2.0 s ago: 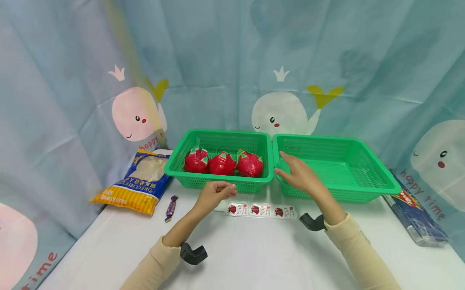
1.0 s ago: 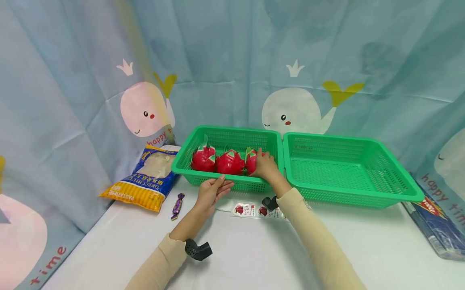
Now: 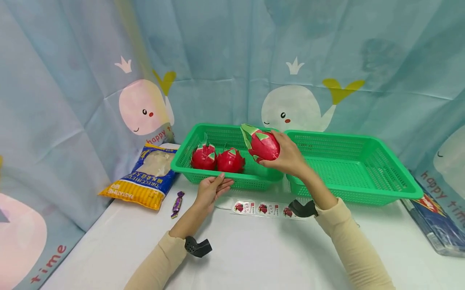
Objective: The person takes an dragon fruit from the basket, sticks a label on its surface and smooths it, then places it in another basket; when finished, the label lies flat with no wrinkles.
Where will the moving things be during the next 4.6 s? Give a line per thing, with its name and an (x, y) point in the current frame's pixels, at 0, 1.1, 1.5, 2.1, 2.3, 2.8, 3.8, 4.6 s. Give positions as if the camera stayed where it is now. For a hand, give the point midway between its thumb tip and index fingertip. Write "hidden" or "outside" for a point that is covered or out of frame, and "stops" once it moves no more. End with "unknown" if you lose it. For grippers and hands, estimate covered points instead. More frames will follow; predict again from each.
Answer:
red dragon fruit: (264, 146) (264, 235) (266, 236) (268, 231) stops
label backing strip: (260, 209) (260, 209) (260, 209) (260, 209) (262, 209) (264, 205) (271, 198) (261, 194)
dragon fruit label sticker: (244, 207) (244, 207) (244, 207) (244, 207) (245, 208) (247, 201) (254, 198) (264, 194)
dragon fruit label sticker: (268, 209) (268, 209) (268, 209) (268, 209) (268, 210) (271, 206) (281, 201) (281, 192)
left hand: (221, 176) (220, 177) (220, 177) (222, 179) (223, 179) (226, 186) (246, 189) (255, 185)
right hand: (261, 147) (261, 238) (265, 231) (289, 207) (289, 212) (291, 210) (288, 193) (261, 192)

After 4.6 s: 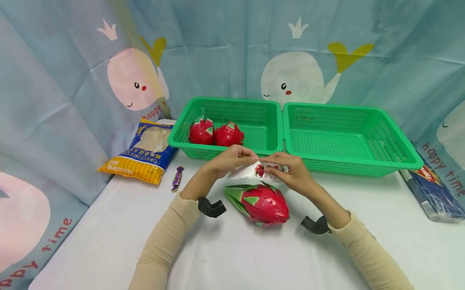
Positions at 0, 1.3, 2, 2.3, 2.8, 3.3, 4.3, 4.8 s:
red dragon fruit: (262, 205) (262, 205) (262, 205) (262, 205) (272, 199) (269, 199) (268, 198) (263, 199)
dragon fruit label sticker: (263, 171) (274, 176) (279, 202) (279, 202) (278, 202) (276, 202) stops
dragon fruit label sticker: (280, 168) hidden (270, 175) stops
left hand: (254, 162) (262, 168) (261, 203) (257, 204) (267, 205) (265, 209) (262, 206) (252, 193)
right hand: (259, 168) (266, 167) (281, 195) (279, 196) (279, 202) (276, 209) (279, 204) (269, 201)

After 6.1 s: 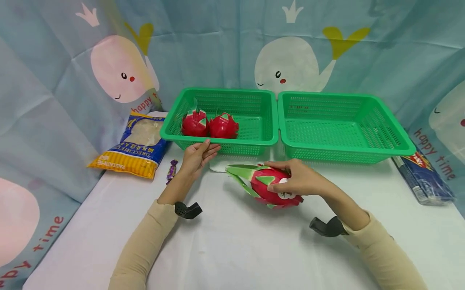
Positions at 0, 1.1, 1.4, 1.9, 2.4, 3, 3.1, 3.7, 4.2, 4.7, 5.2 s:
red dragon fruit: (272, 186) (364, 130) (359, 135) (359, 135) (363, 136) stops
red dragon fruit: (223, 126) (223, 126) (223, 126) (223, 126) (223, 126) (223, 126) (221, 125) (226, 126) (230, 125) (237, 125) (253, 109)
dragon fruit label sticker: (286, 191) (364, 137) (362, 140) (364, 138) (370, 138) stops
right hand: (263, 175) (368, 120) (362, 128) (360, 121) (285, 112) (224, 120) (221, 120) (225, 119) (227, 122) (236, 118) (255, 102)

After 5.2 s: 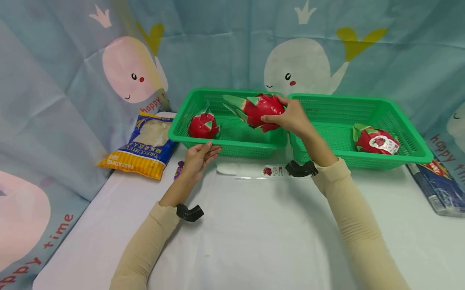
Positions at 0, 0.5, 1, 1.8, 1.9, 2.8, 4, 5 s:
red dragon fruit: (262, 112) (268, 162) (270, 202) (267, 207) stops
dragon fruit label sticker: (272, 171) (272, 171) (272, 171) (272, 171) (272, 171) (274, 176) (277, 169) (286, 171)
left hand: (207, 143) (207, 143) (207, 143) (209, 143) (209, 143) (247, 165) (255, 159) (264, 161)
right hand: (265, 105) (273, 156) (274, 196) (277, 175) (274, 170) (274, 172) (274, 165) (281, 164)

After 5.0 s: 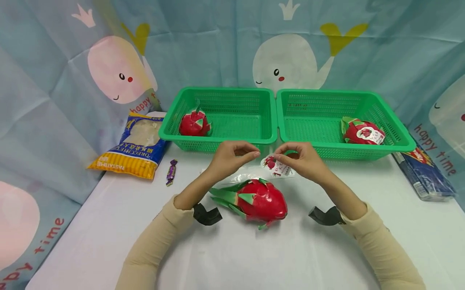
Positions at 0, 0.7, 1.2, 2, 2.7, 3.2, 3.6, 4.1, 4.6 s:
dragon fruit label sticker: (275, 165) (273, 180) (277, 200) (275, 199) (273, 199) (273, 197) (273, 200) (273, 200) (269, 201)
left hand: (255, 156) (259, 177) (259, 201) (264, 205) (264, 214) (267, 214) (261, 212) (258, 213) (217, 148)
right hand: (271, 158) (279, 175) (277, 192) (281, 200) (279, 206) (275, 202) (277, 207) (283, 213) (249, 198)

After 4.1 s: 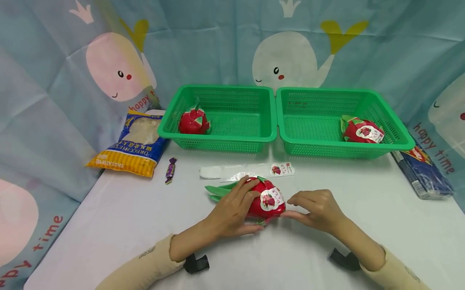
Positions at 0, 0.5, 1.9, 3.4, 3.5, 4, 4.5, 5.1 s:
red dragon fruit: (261, 199) (256, 199) (270, 177) (328, 130) stops
dragon fruit label sticker: (272, 199) (268, 200) (285, 185) (333, 134) stops
left hand: (257, 211) (216, 146) (199, 139) (200, 139) (200, 139) (202, 142) (176, 114) (187, 116)
right hand: (282, 211) (248, 196) (261, 166) (328, 118) (329, 118) (336, 114) (327, 159) (346, 151)

